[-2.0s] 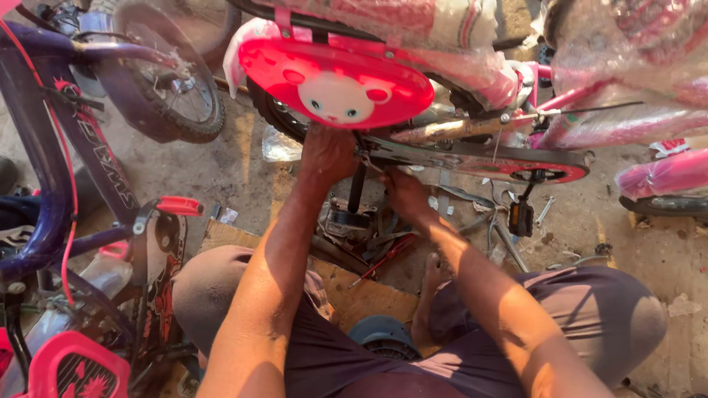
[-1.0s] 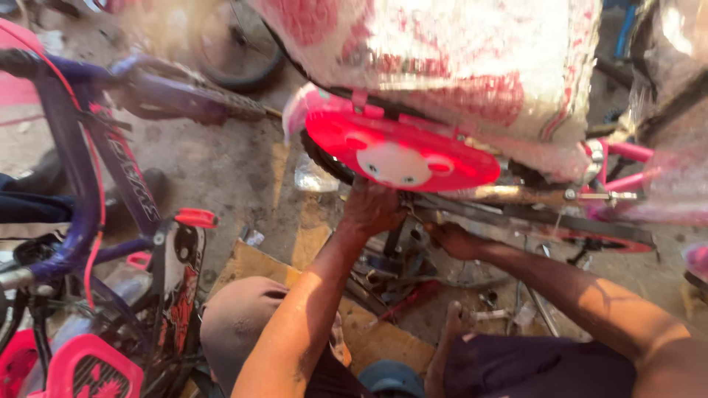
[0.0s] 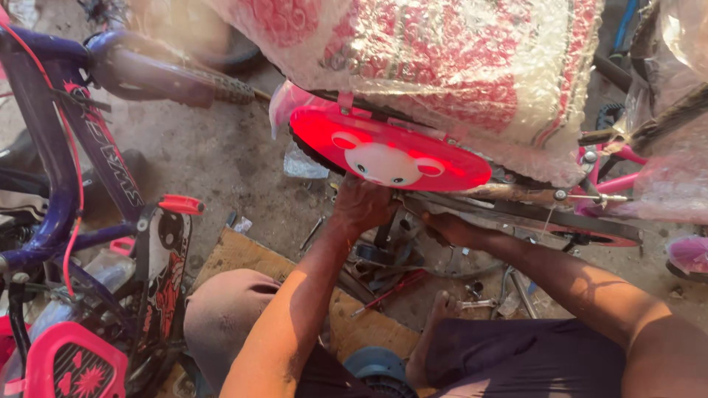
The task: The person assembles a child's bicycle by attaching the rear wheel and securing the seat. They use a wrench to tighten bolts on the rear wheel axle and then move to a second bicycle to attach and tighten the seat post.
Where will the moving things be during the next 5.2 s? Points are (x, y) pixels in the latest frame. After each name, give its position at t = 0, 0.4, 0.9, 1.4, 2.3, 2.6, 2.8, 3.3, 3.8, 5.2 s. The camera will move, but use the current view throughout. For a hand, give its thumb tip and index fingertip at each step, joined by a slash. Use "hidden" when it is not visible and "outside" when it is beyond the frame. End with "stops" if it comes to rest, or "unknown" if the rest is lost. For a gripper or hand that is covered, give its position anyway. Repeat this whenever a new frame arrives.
long silver ring wrench: (414, 210) (433, 212) (393, 205) (350, 197) (409, 205) (349, 202) (307, 200) (351, 214) (380, 201) (381, 240)
left hand: (399, 206)/(401, 173) (396, 198)/(397, 170) (396, 192)/(380, 175) (389, 182)/(385, 172) (388, 188)/(385, 182) (380, 183)/(377, 186) (359, 175)/(348, 183) (386, 191)/(388, 191) (388, 200)/(385, 197) (394, 185)/(383, 176)
right hand: (411, 208)/(424, 239) (452, 227)/(458, 220) (336, 197)/(343, 172) (283, 200)/(291, 200) (458, 207)/(449, 199) (321, 207)/(316, 181) (323, 204)/(307, 188) (360, 228)/(354, 220) (379, 205)/(386, 194) (354, 265)/(360, 257)

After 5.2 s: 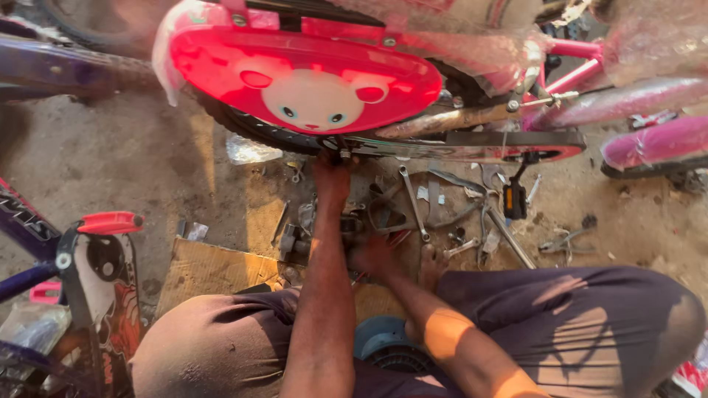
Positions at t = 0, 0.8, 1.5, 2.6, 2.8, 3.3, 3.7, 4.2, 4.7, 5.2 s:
flat steel bar tool: (459, 182) (459, 182) (426, 280) (388, 167) (393, 174) (419, 166) (390, 167) (399, 168) (388, 175) (392, 174)
grey rubber strip: (404, 221) (404, 221) (407, 251) (423, 217) (422, 238) (446, 251) (445, 242) (432, 257) (437, 254) (438, 247)
right hand: (341, 246)/(344, 235) (424, 200)/(433, 203) (425, 281)/(421, 279) (418, 201)/(404, 164) (423, 193)/(415, 160) (430, 183)/(422, 156) (417, 198)/(403, 165) (420, 186)/(420, 162) (422, 197)/(413, 172) (417, 190)/(402, 166)

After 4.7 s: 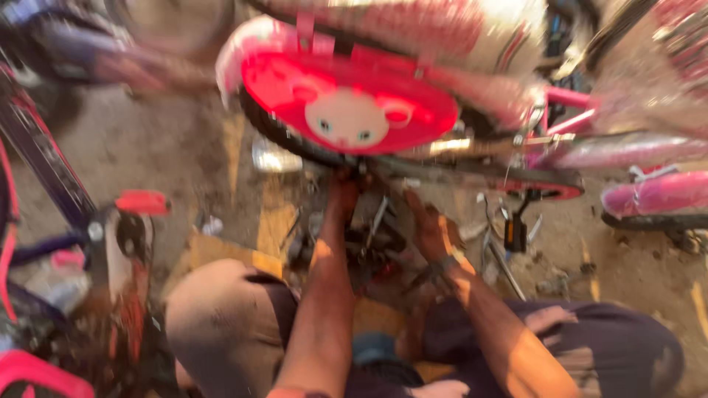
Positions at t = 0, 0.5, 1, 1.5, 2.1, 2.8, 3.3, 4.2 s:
long silver ring wrench: (375, 222) (375, 222) (375, 222) (375, 222) (388, 231) (394, 177) (367, 189) (375, 186)
flat steel bar tool: (400, 190) (402, 192) (432, 221) (396, 266) hidden hidden hidden hidden
grey rubber strip: (437, 268) (437, 264) (451, 269) (410, 286) (406, 283) (406, 283) hidden hidden
left hand: (374, 172)/(372, 159) (375, 170)/(371, 163) (374, 174)/(367, 165) (360, 165)/(336, 156) (358, 178)/(340, 165) (346, 164)/(350, 129) (365, 178)/(361, 140) (363, 164)/(364, 138)
right hand: (427, 218)/(422, 192) (424, 212)/(412, 187) (439, 230)/(438, 216) (404, 265)/(403, 260) (406, 238)/(401, 227) (404, 191)/(408, 191) (361, 191)/(364, 190) (380, 196)/(384, 195)

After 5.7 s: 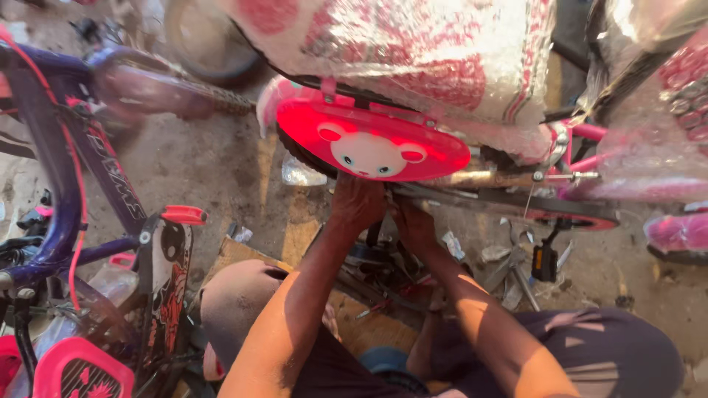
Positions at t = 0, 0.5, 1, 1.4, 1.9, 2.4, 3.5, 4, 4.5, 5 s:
long silver ring wrench: (396, 208) (406, 203) (402, 206) (399, 210) hidden hidden hidden hidden (422, 207) (418, 213)
left hand: (381, 190)/(385, 167) (385, 189)/(390, 163) (385, 193)/(390, 169) (386, 187)/(388, 166) (388, 186)/(388, 157) (383, 181)/(388, 154) (385, 168)/(385, 140) (396, 187)/(391, 170) (393, 194)/(392, 172) (391, 197)/(392, 180)
right hand: (385, 206)/(387, 195) (422, 216)/(423, 211) (410, 211)/(410, 195) (396, 213)/(390, 199) (435, 215)/(433, 208) (418, 195)/(414, 185) unknown

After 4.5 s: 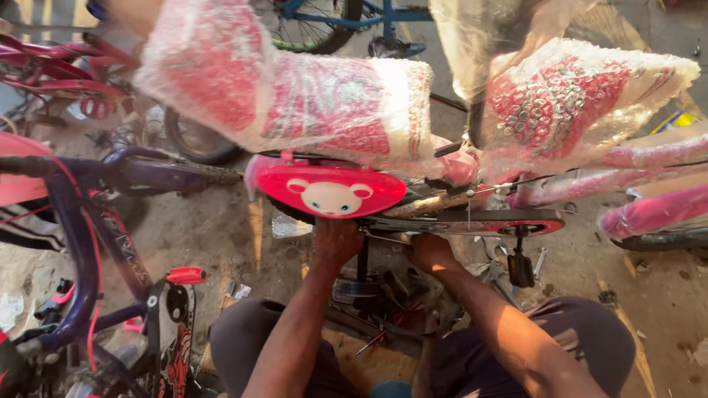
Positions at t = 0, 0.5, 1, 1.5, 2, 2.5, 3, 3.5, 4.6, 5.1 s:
pink child's bicycle in bubble wrap: (448, 168) (448, 168) (448, 168) (448, 168) (448, 168) (505, 163) (660, 161) (685, 180) (434, 187) (434, 187)
long silver ring wrench: (391, 239) (385, 252) (388, 235) (387, 239) (415, 254) (445, 269) (452, 276) (460, 283) (461, 247) (418, 236)
left hand: (359, 230)/(355, 212) (360, 234)/(358, 219) (358, 231)/(351, 203) (361, 227)/(353, 202) (350, 233)/(348, 217) (403, 235)/(392, 225) (498, 221)/(496, 209) (530, 212)/(540, 201) (421, 211)/(418, 198) (404, 254)/(397, 249)
right hand: (399, 248)/(410, 247) (400, 246)/(410, 250) (397, 245)/(411, 247) (388, 246)/(401, 248) (388, 248)/(398, 249) (464, 283)/(473, 282) (470, 310)/(470, 307) (470, 292)/(472, 290) (466, 262)/(471, 248) (419, 226)/(420, 224)

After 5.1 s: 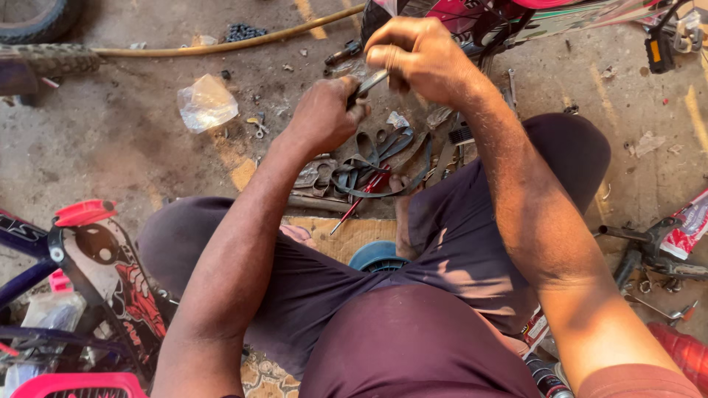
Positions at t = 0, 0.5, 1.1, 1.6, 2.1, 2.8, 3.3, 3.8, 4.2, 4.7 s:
purple child's bicycle with red seat: (50, 265) (50, 265) (50, 265) (50, 265) (50, 265) (40, 244) (62, 254) (55, 242) (68, 237) (54, 234)
long silver ring wrench: (372, 82) (333, 112) (296, 140) stops
small metal spanner: hidden hidden hidden hidden (277, 168) (30, 295) (32, 291) hidden hidden hidden
left hand: (363, 108)/(352, 104) (279, 144)/(278, 146) (251, 129)/(250, 121) (233, 117)/(230, 104) (20, 291)/(3, 280) (27, 316)/outside (2, 330)/outside (24, 331)/(3, 329) (15, 317)/(9, 321) outside
right hand: (378, 60)/(377, 60) (321, 107)/(310, 97) (339, 213)/(341, 204) (341, 200)/(330, 194) (273, 175)/(275, 166) (51, 287)/(47, 285) (38, 292)/(35, 301) (35, 276)/(44, 281) (15, 277)/(36, 265) outside/(6, 287)

